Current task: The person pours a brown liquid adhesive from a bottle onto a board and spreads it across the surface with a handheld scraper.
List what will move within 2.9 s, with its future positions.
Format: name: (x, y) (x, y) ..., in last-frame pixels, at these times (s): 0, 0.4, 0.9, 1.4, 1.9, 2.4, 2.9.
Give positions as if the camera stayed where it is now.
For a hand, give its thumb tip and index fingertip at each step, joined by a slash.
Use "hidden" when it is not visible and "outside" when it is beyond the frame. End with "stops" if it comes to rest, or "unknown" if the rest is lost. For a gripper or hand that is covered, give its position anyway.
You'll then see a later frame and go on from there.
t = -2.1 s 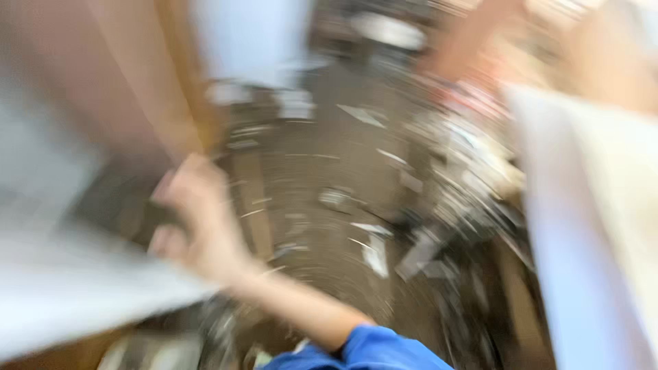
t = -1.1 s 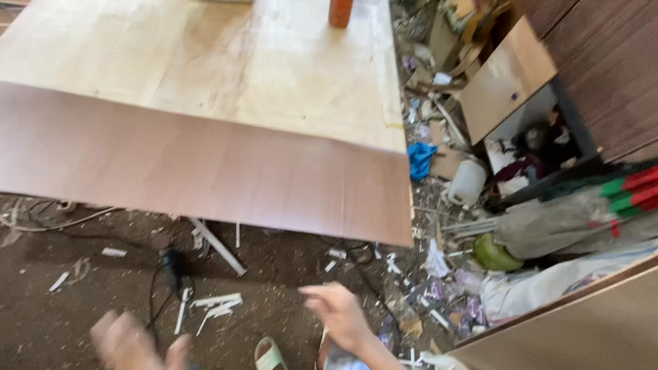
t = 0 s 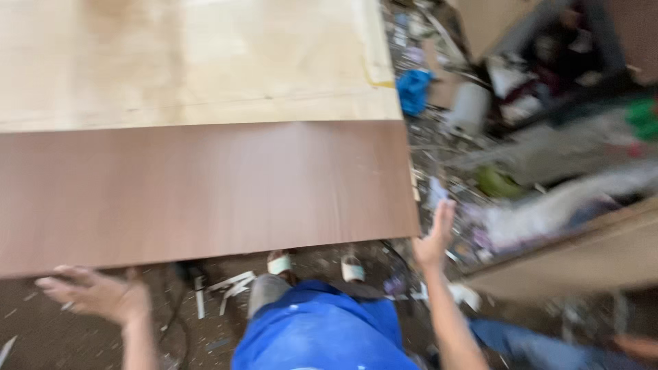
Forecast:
long laminate sheet, brown wood-grain with grey back: (195, 195) (152, 196) (214, 179) (220, 152) (205, 189) stops
left hand: (128, 264)/(58, 270) (119, 265)/(134, 237) (118, 237)/(130, 213) (64, 105)/(80, 87) (120, 265)/(88, 314) (77, 298)/(81, 302) (74, 294)/(65, 304)
right hand: (410, 227)/(438, 199) (434, 221)/(438, 205) unknown

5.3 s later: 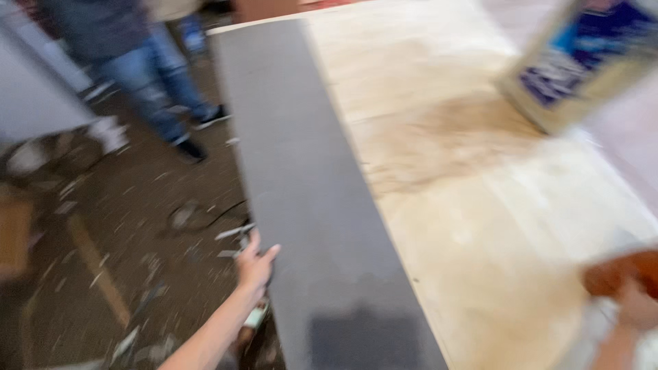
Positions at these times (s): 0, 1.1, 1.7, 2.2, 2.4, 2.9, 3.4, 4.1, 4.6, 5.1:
long laminate sheet, brown wood-grain with grey back: (308, 195) (313, 210) stops
plastic bottle of amber adhesive: (627, 274) (321, 335) (303, 355) outside outside (403, 364) (409, 363) (415, 347) (312, 179) (241, 63)
grey-blue notched scraper: hidden (413, 325) outside outside outside outside outside outside outside (350, 263)
left hand: (277, 248)/(256, 228) (356, 353)/(382, 259) outside/(361, 305) outside/(426, 344) outside/(429, 344) outside/(426, 313) outside outside/(438, 369) (316, 212)/(339, 193) (254, 86)/(263, 63)
right hand: (618, 260)/outside outside outside outside outside outside outside outside outside (333, 271)/(345, 261)

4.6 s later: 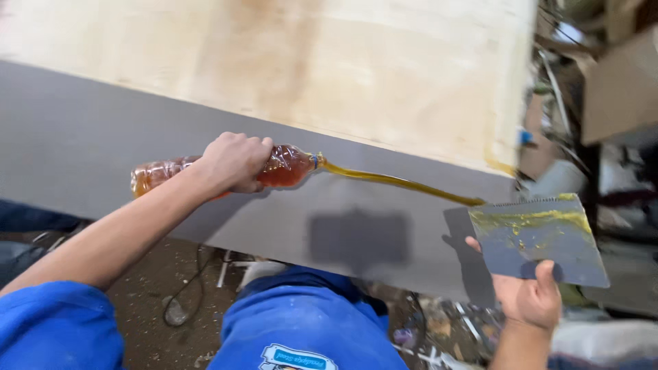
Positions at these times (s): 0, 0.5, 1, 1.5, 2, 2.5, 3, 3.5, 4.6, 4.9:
plastic bottle of amber adhesive: (228, 171) (39, 165) (17, 157) (120, 138) (229, 123) (401, 38) (403, 52) stops
grey-blue notched scraper: (538, 241) (329, 186) (252, 153) (221, 151) (407, 216) (453, 213) (479, 196) (482, 193) (512, 214) (477, 187)
left hand: (262, 187)/(259, 155) (63, 166)/(34, 136) (20, 156)/outside (108, 163)/(103, 110) (217, 159)/(262, 79) (439, 45)/outside (433, 76)/(378, 13) (402, 279)/(438, 270) (396, 296)/(431, 271) (405, 285)/(434, 270)
right hand: (553, 263)/(513, 227) (327, 204)/(323, 189) (248, 166)/(252, 149) (235, 172)/(222, 136) (417, 242)/(411, 205) (459, 237)/(447, 201) (490, 217)/(472, 185) (504, 213)/(477, 182) (537, 221)/(510, 203) (496, 199)/(473, 179)

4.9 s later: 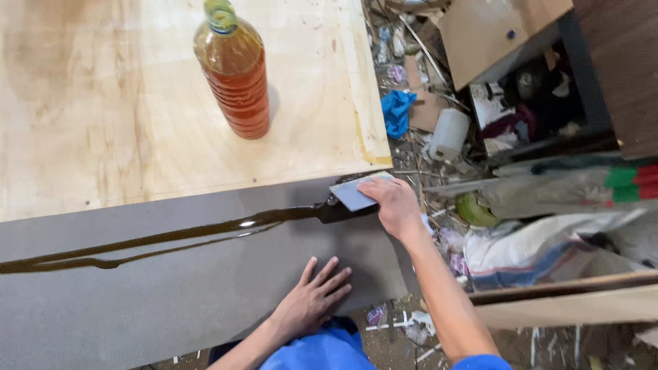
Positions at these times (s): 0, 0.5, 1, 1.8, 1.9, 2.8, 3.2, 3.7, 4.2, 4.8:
grey-blue notched scraper: (361, 191) (393, 227) (379, 205) (389, 211) (378, 213) (411, 289) (404, 279) (342, 196) (343, 193) (371, 270)
left hand: (332, 310)/(351, 284) (326, 330)/(345, 283) (318, 320)/(326, 288) (321, 319)/(327, 287) (322, 320)/(327, 288) (320, 318)/(322, 290) (299, 336)/(306, 299) (291, 331)/(297, 300) stops
right hand: (380, 198)/(355, 185) (415, 232)/(385, 223) (401, 205)/(376, 201) (419, 217)/(391, 210) (401, 212)/(376, 207) (435, 292)/(408, 284) (437, 310)/(402, 271) (359, 211)/(340, 185) (358, 195)/(340, 181) (396, 289)/(371, 263)

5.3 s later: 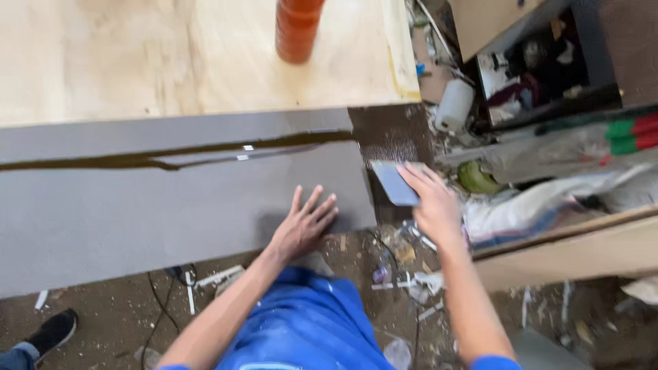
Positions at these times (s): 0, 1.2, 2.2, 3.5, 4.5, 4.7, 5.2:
grey-blue notched scraper: (399, 183) (386, 191) (327, 128) (360, 258) (296, 125) (298, 127) (320, 211)
left hand: (333, 237)/(338, 210) (330, 236)/(327, 206) (281, 246)/(280, 218) (278, 245)/(278, 217) (223, 255)/(226, 233) stops
right hand: (419, 202)/(398, 171) (405, 203)/(380, 184) (341, 141)/(321, 119) (391, 269)/(362, 251) (313, 139)/(291, 118) (317, 142)/(295, 123) (343, 224)/(319, 209)

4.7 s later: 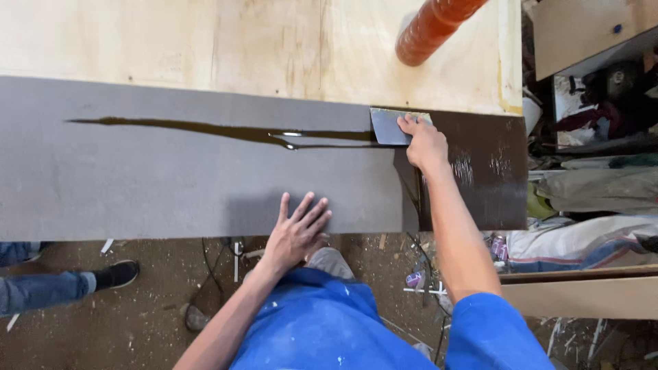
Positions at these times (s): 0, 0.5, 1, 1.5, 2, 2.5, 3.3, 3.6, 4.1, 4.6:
grey-blue notched scraper: (400, 126) (412, 210) (409, 219) (365, 124) (365, 122) (374, 190) (321, 135) (322, 125) (328, 125) (343, 220)
left hand: (326, 237)/(330, 215) (326, 237)/(331, 215) (315, 237)/(316, 208) (303, 240)/(304, 213) (301, 239)/(302, 211) (302, 237)/(302, 210) (261, 243)/(267, 215) (260, 240)/(266, 216) stops
right hand: (417, 144)/(397, 122) (435, 227)/(410, 208) (444, 240)/(407, 214) (379, 138)/(362, 115) (381, 136)/(361, 114) (396, 209)/(374, 185) (352, 152)/(324, 130) (345, 139)/(319, 115) (349, 140)/(327, 121) (362, 240)/(344, 217)

